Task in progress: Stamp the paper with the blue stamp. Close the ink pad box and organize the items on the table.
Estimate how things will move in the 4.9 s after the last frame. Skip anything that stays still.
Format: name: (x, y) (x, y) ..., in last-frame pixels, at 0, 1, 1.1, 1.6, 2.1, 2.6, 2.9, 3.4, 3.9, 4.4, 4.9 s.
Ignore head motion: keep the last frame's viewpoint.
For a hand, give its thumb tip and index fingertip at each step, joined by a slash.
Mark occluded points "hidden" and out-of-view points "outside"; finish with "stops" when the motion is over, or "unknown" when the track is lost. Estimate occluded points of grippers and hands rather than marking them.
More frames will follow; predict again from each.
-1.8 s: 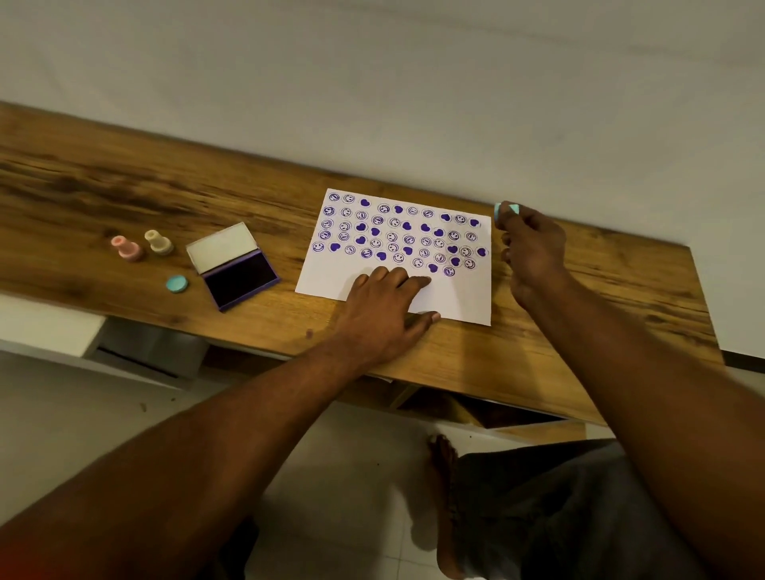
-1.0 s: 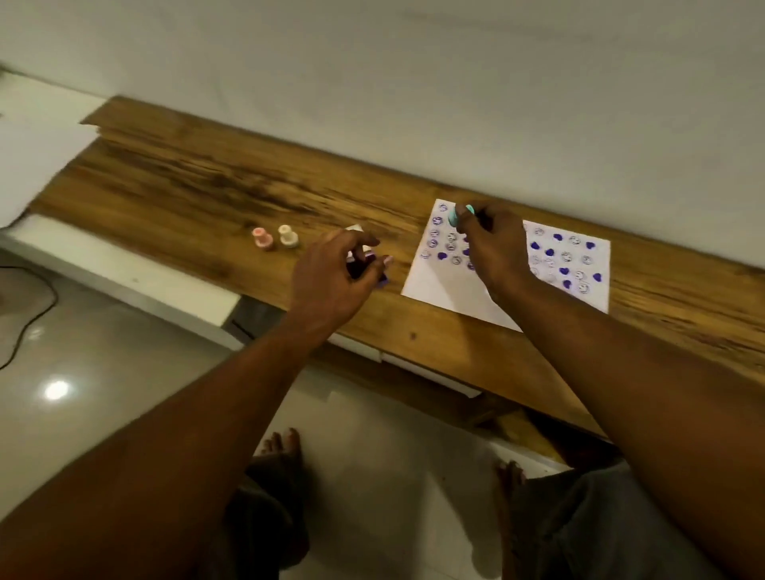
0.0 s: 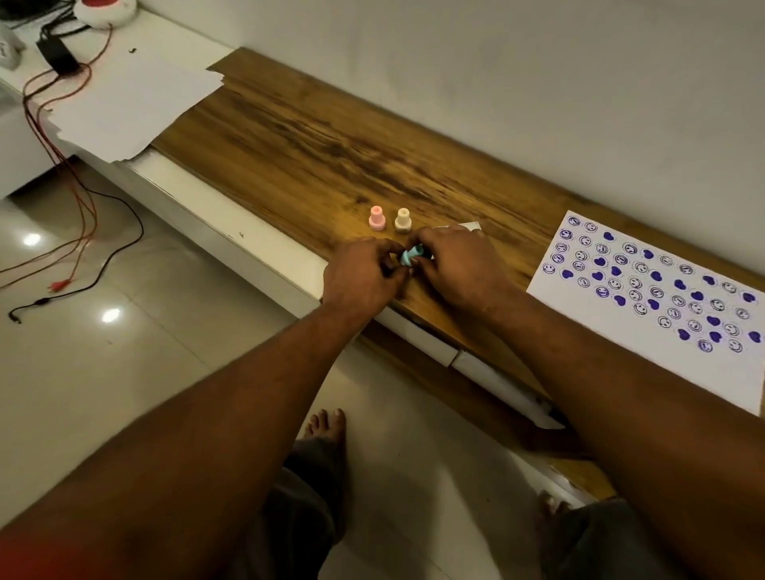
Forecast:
purple ink pad box with white lid: (469, 230) (469, 230) (469, 230) (462, 262) (474, 266) (474, 277) (478, 280) (483, 279) (484, 279) (489, 271) (484, 272)
left hand: (411, 264)/(402, 243) (416, 261)/(398, 232) (423, 259)/(397, 225) (457, 302)/(431, 277) (461, 296)/(431, 273) (459, 294)/(433, 271) (457, 295)/(434, 269) (471, 295)/(438, 249) (476, 288)/(454, 250) (491, 292)/(449, 261) (476, 300)/(449, 265)
right hand: (414, 252)/(410, 242) (458, 222)/(469, 200) (458, 236)/(467, 205) (460, 248)/(454, 210) (476, 243)/(478, 236) (489, 294)/(485, 277) (483, 306)/(481, 283) (488, 301)/(489, 251) (486, 299)/(487, 257) (490, 279)/(509, 233) (453, 282)/(501, 251)

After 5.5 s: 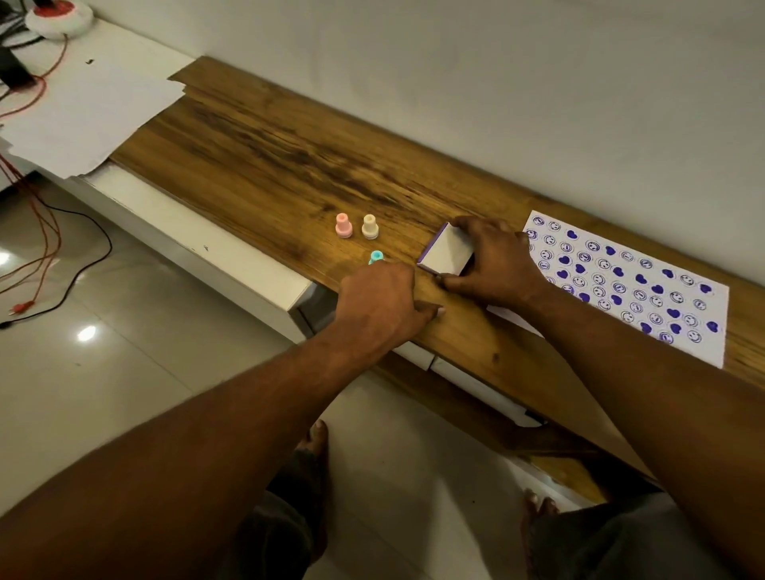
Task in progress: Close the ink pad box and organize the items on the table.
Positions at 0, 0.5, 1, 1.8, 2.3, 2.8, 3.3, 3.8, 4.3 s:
purple ink pad box with white lid: (447, 251) (465, 211) (469, 207) (457, 192) (445, 180) stops
cream stamp: (369, 227) (369, 227) (369, 227) (369, 227) (381, 209) (440, 175) stops
pink stamp: (343, 225) (343, 225) (343, 225) (343, 225) (343, 225) (343, 225) (343, 225) (359, 224) (429, 188)
left hand: (444, 305)/(406, 275) (454, 291)/(420, 259) (456, 290)/(425, 250) (379, 226)/(361, 216) (348, 239)/(331, 225) (351, 243)/(337, 220) (353, 244)/(341, 219) (350, 238)/(352, 222) (351, 238)/(345, 220)
right hand: (437, 278)/(454, 223) (452, 244)/(472, 187) (453, 239)/(475, 183) (397, 204)/(404, 174) (378, 213)/(383, 200) (440, 175)/(449, 173) (434, 152)/(453, 129) (356, 232)/(356, 214) (424, 188)/(440, 192)

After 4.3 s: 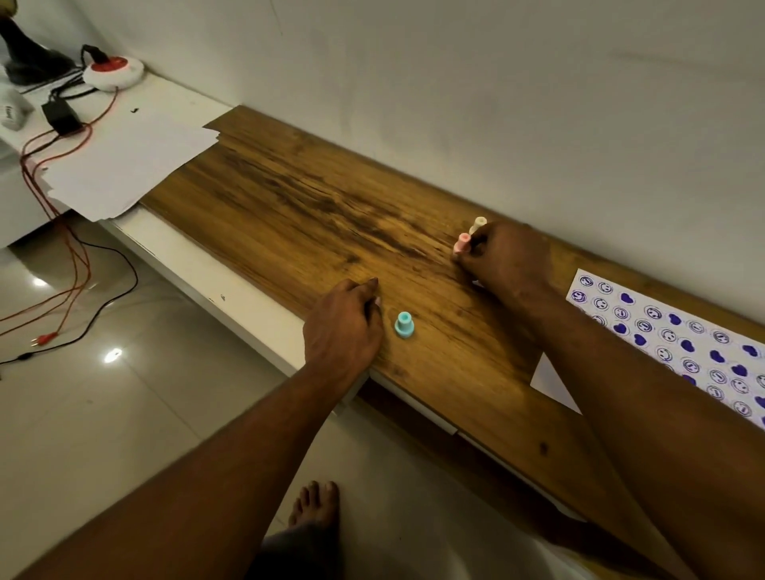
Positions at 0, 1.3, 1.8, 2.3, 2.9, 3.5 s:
blue stamp: (404, 324) (450, 263) stops
left hand: (377, 296)/(371, 274) (378, 293)/(374, 275) (379, 293)/(374, 274) (379, 294)/(375, 277) (487, 325)/(480, 288) (582, 428)/(565, 372)
right hand: (457, 243)/(474, 246) (437, 267)/(458, 251) (467, 234)/(499, 216) (472, 290)/(510, 225) (625, 309)/(672, 249) outside

